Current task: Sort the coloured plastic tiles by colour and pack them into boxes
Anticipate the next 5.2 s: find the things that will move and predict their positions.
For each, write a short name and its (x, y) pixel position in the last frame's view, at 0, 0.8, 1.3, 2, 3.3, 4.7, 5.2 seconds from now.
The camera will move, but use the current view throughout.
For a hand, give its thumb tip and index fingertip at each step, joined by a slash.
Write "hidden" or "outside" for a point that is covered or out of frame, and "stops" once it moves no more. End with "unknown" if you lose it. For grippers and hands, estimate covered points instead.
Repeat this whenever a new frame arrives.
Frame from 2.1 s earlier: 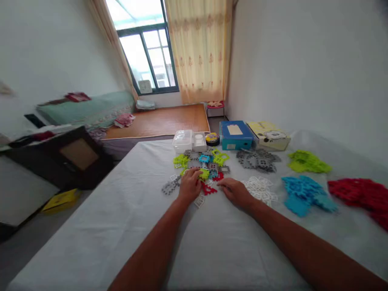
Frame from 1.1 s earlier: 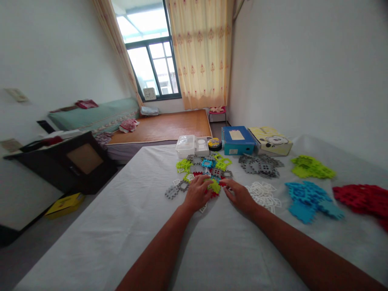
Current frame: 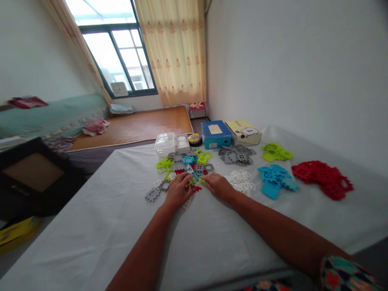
lime green tile: (192, 183) (189, 182) (202, 181) hidden hidden hidden hidden
grey perforated square tile: (199, 169) (199, 169) (199, 169) (199, 169) (199, 169) (198, 176) (256, 153)
left hand: (189, 188)/(194, 177) (191, 185)/(194, 177) (202, 192)/(204, 179) (180, 178)/(184, 172) (177, 175)/(179, 175) (180, 180)/(185, 178) (180, 181)/(185, 178)
right hand: (206, 184)/(200, 180) (276, 144)/(276, 141) (205, 181)/(201, 176) (280, 144)/(285, 139) (203, 194)/(197, 194) (205, 183)/(200, 181) (254, 155)/(250, 154)

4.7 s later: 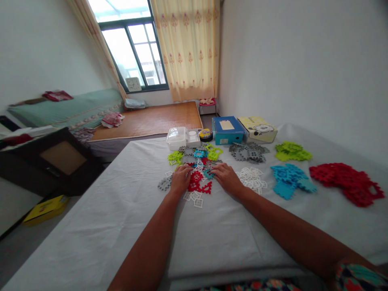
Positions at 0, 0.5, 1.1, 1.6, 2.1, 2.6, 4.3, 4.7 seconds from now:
grey perforated square tile: (209, 168) (271, 150) (287, 145) (293, 147) (293, 147) (293, 147) (290, 142) (289, 141)
grey square frame tile: hidden hidden hidden (177, 177) (187, 176) (201, 176) hidden hidden
lime green frame tile with white window: (183, 168) (183, 168) (183, 168) (183, 168) (183, 168) (205, 173) (213, 183) (213, 183)
blue tile with grey centre: hidden (209, 173) (209, 173) (209, 173) (209, 173) (214, 175) (221, 174) (221, 174)
left hand: (190, 172)/(195, 170) (190, 173)/(195, 170) (179, 168)/(183, 164) (174, 184)/(172, 171) unknown
right hand: (214, 176)/(210, 174) (268, 152)/(264, 150) (285, 146)/(280, 145) (214, 187)/(209, 188) (218, 188)/(212, 188) (214, 184)/(211, 177) (292, 148)/(295, 151) (291, 145)/(294, 146)

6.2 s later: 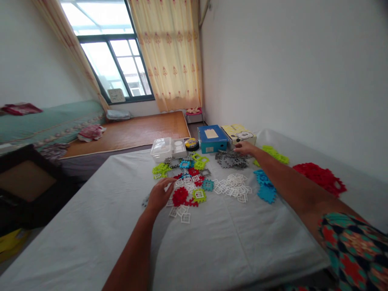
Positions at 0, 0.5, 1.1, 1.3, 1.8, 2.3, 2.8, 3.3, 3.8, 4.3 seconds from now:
grey perforated square tile: (146, 201) (151, 197) (197, 191) (219, 167) hidden hidden hidden hidden hidden hidden
red gear tile: (180, 196) (180, 196) (180, 196) (180, 196) (182, 195) (193, 190) (234, 168) hidden hidden hidden
red cut-out tile: hidden hidden hidden hidden hidden hidden hidden (182, 197) (180, 197) (180, 188)
left hand: (173, 184)/(177, 181) (152, 208)/(152, 193) (197, 199)/(200, 181) (187, 188)/(190, 179) (184, 195)/(184, 186) (196, 196)/(196, 180) (195, 193)/(200, 186) (184, 187)/(187, 181) (181, 205)/(185, 191) (181, 195)/(184, 182)
right hand: (236, 145)/(236, 142) (204, 190)/(199, 189) (203, 187)/(202, 182) (222, 165)/(222, 162) (230, 164)/(227, 156) (205, 189)/(202, 182) (236, 166)/(237, 164) (323, 159)/(325, 158) (198, 205)/(193, 200) (195, 206)/(190, 202)

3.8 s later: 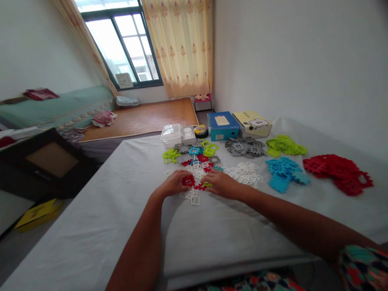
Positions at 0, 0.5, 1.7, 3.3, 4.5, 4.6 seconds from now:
red cut-out tile: (189, 181) (189, 173) (215, 168) hidden hidden hidden
red toothed tile: (199, 187) (204, 190) (197, 175) hidden hidden hidden
left hand: (190, 189)/(193, 176) (190, 179)/(193, 167) (194, 181)/(197, 175) (189, 170)/(191, 166) (173, 171)/(177, 163) (173, 171)/(177, 163)
right hand: (206, 189)/(202, 184) (203, 190)/(199, 186) (216, 166)/(217, 166) unknown

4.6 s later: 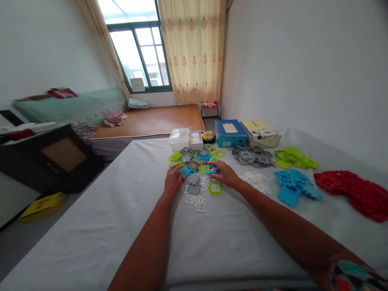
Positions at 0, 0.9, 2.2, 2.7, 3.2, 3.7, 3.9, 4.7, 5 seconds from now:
blue frame tile: (210, 170) (227, 163) hidden hidden hidden hidden hidden hidden hidden
blue tile with grey centre: (225, 177) (225, 177) (232, 170) (255, 157) (298, 174) hidden hidden hidden hidden
small red toothed tile: hidden (215, 173) (215, 173) (215, 173) (215, 173) (215, 173) (215, 174) (216, 172) (222, 168)
right hand: (211, 177)/(206, 165) (227, 171)/(227, 158) (234, 177)/(229, 165) (254, 163)/(256, 156) (295, 175)/(297, 173) (224, 178)/(221, 173) (215, 180)/(213, 172) (218, 175)/(218, 175) (223, 170)/(219, 164)

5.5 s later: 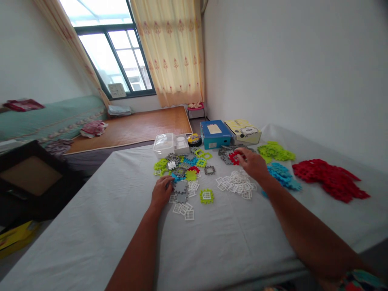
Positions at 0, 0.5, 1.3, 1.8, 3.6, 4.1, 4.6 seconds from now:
small red toothed tile: (235, 158) (324, 169) hidden hidden hidden hidden hidden
red toothed tile: (194, 170) (194, 170) (194, 170) (194, 170) (329, 169) hidden hidden
right hand: (239, 157)/(236, 152) (321, 165)/(321, 162) (321, 159)/(323, 154) (202, 177)/(196, 170) (327, 166)/(329, 163) (258, 164)/(253, 159) (194, 180)/(190, 173)

